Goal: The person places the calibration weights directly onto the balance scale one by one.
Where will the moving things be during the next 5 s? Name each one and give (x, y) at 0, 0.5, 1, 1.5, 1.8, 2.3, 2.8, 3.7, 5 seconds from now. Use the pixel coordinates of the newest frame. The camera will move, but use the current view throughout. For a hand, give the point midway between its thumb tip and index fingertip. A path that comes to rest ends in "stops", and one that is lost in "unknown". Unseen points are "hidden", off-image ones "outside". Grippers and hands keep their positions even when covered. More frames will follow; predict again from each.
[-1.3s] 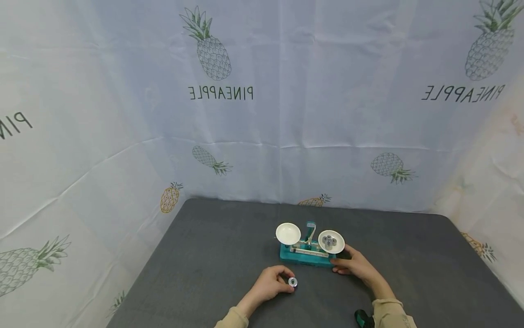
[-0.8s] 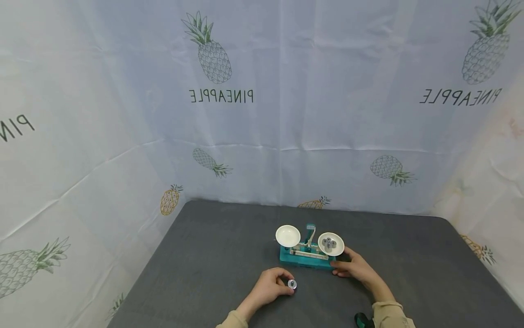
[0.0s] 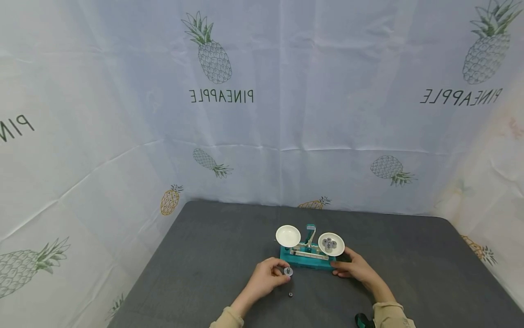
large silver calibration weight: (288, 272) (286, 261) (284, 247) (284, 237) (284, 233) stops
left hand: (290, 278) (289, 265) (287, 251) (287, 240) (287, 236) (287, 233) (287, 233) (288, 233) (288, 258)

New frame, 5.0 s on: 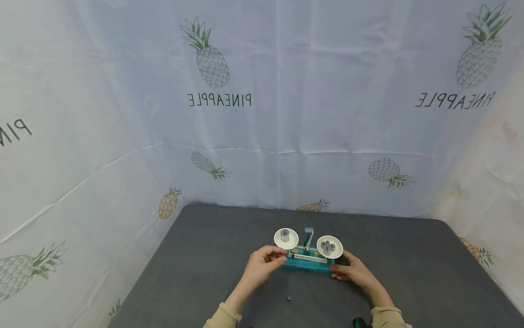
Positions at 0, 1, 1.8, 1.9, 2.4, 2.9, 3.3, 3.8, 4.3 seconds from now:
small silver calibration weight: (289, 299) (289, 299) (290, 298) (290, 298) (290, 297) (284, 279) (277, 254) (281, 241) (284, 240)
left hand: (286, 261) (291, 298) (291, 304) (291, 304) (291, 304) (284, 282) (278, 256) (282, 243) (284, 243)

